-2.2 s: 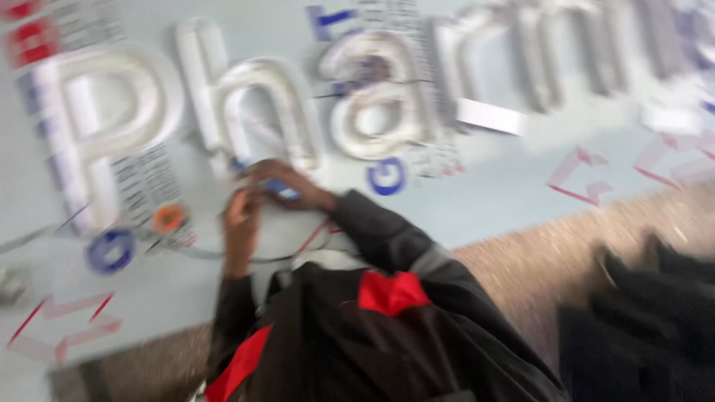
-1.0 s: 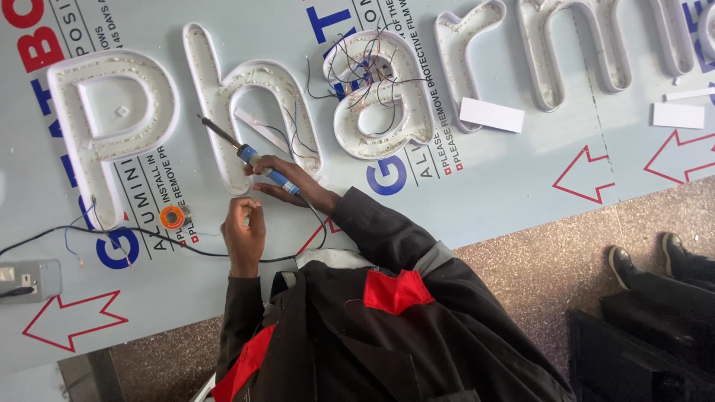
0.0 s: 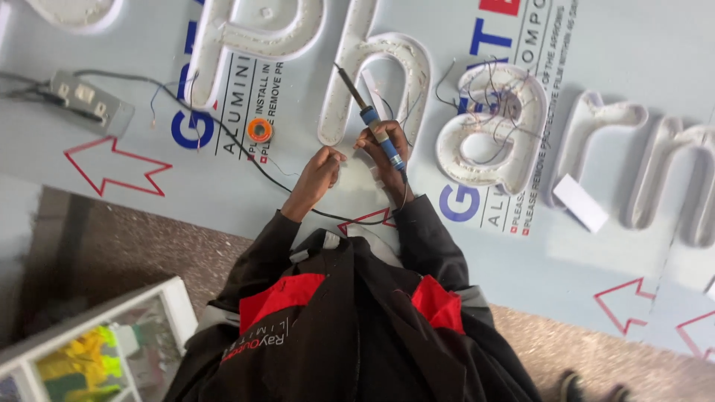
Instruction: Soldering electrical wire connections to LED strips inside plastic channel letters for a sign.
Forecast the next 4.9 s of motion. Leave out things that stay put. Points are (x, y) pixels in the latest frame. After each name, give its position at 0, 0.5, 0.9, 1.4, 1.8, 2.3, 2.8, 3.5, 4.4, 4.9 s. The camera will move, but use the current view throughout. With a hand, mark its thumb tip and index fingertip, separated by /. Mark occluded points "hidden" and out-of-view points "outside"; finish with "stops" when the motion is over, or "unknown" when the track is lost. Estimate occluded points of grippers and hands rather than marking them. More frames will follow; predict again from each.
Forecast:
blue-handled soldering iron: (371, 117) (412, 49) (408, 66) (391, 89) (386, 88) (384, 89) stops
thin silver solder wire: (344, 162) (335, 146) (327, 134) (317, 118) (321, 116) (322, 116) (318, 115) (321, 115) (323, 115) hidden
left hand: (336, 157)/(346, 160) (316, 127)/(312, 132) (318, 118)/(315, 120) (319, 121)/(317, 125) (323, 120)/(322, 125) stops
right hand: (362, 140)/(375, 130) (425, 54)/(420, 51) (433, 67)/(417, 60) (412, 67)/(393, 82) (402, 67)/(389, 83) (403, 68)/(389, 82) (391, 75)/(388, 85) stops

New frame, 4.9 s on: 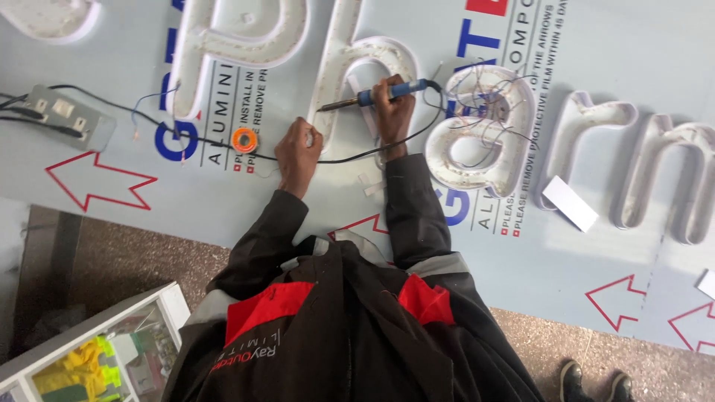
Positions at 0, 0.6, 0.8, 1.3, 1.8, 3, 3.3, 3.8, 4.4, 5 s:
right hand: (384, 78)/(379, 88) (370, 86)/(373, 90) (371, 81)/(373, 87) (379, 78)/(380, 88) (379, 76)/(379, 89) (392, 76)/(379, 85) (386, 79)/(374, 88) (383, 78)/(371, 90) stops

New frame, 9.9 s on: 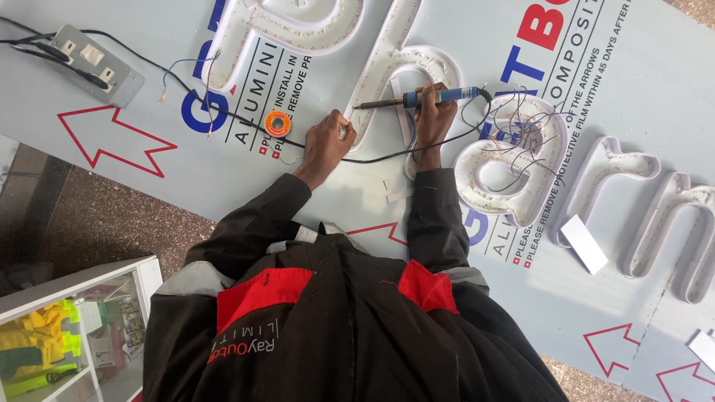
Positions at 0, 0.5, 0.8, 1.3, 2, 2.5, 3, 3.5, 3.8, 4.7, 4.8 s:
blue-handled soldering iron: (413, 99) (413, 97) (413, 97) (414, 97) (420, 96) (445, 94) (466, 91) (466, 92) (461, 81) (418, 66) (418, 69)
thin silver solder wire: (346, 115) (346, 113) (346, 113) (346, 113) hidden hidden hidden hidden (327, 133) stops
left hand: (349, 126)/(347, 126) (348, 125)/(347, 126) (349, 125)/(347, 126) (349, 125)/(347, 125) (353, 133)/(348, 132) (307, 136)/(305, 127) (304, 68)/(305, 49) (399, 124)/(403, 131) (396, 145)/(398, 145) (393, 103)/(398, 97) (393, 103)/(398, 98)
right hand: (430, 82)/(416, 93) (430, 79)/(415, 91) (429, 79)/(414, 90) (431, 78)/(416, 89) (441, 78)/(423, 89) (472, 89)/(453, 87) (485, 91)/(470, 92) (486, 93)/(470, 92) (486, 86)/(469, 73) (404, 92)/(425, 70) (404, 92)/(424, 73)

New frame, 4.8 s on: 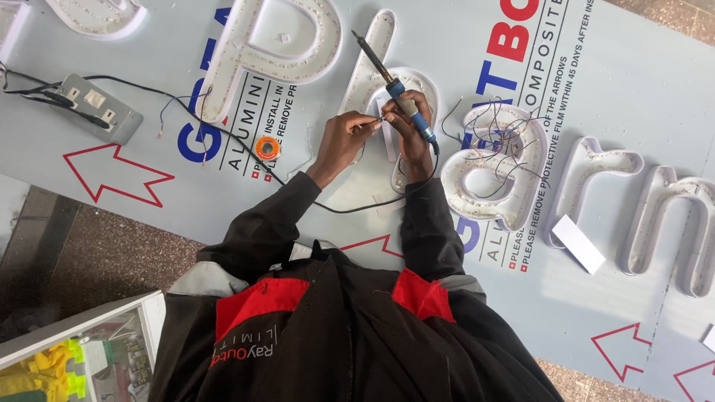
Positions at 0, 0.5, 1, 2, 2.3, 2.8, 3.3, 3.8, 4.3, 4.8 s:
blue-handled soldering iron: (397, 90) (380, 108) (398, 92) (410, 94) (406, 100) (387, 110) (384, 110) (381, 115) stops
short thin electrical wire: (379, 119) (369, 132) (296, 116) hidden hidden (290, 109) (311, 117) stops
left hand: (376, 123)/(380, 117) (365, 135)/(369, 137) (295, 123)/(298, 125) (321, 130)/(318, 118) (291, 120)/(285, 104) (288, 114)/(291, 110) (308, 120)/(308, 118) stops
right hand: (386, 112)/(403, 93) (373, 130)/(387, 113) (407, 100)/(405, 99) (423, 96)/(418, 94) (421, 97)/(411, 98) (397, 102)/(389, 107) (395, 105)/(386, 109) (392, 105)/(383, 111) (389, 104)/(380, 112) (387, 105)/(377, 113)

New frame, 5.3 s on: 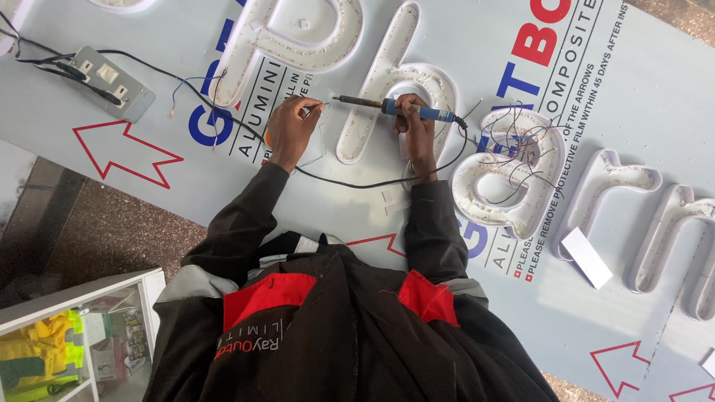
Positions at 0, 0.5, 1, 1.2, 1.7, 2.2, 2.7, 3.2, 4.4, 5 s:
blue-handled soldering iron: (393, 107) (405, 101) (416, 113) (414, 115) (408, 114) (408, 114) (407, 115) (421, 111) (469, 91) (473, 89)
short thin electrical wire: (322, 105) (318, 104) (347, 129) (349, 126) (349, 127) (350, 127) (349, 128) (350, 126) (347, 125) (333, 137)
left hand: (320, 106)/(319, 103) (317, 107)/(318, 104) (348, 131)/(344, 135) (349, 132)/(346, 136) (348, 133)/(346, 137) (349, 133)/(348, 136) (348, 132)/(347, 134) (348, 131)/(346, 134) (347, 134)/(343, 138) (411, 158)/(410, 160)
right hand: (406, 97)/(395, 105) (418, 96)/(408, 101) (440, 97)/(420, 108) (438, 96)/(415, 110) (427, 95)/(407, 110) (428, 93)/(407, 109) (427, 94)/(409, 110) (448, 96)/(425, 107) (489, 104)/(482, 95) (486, 102)/(481, 98)

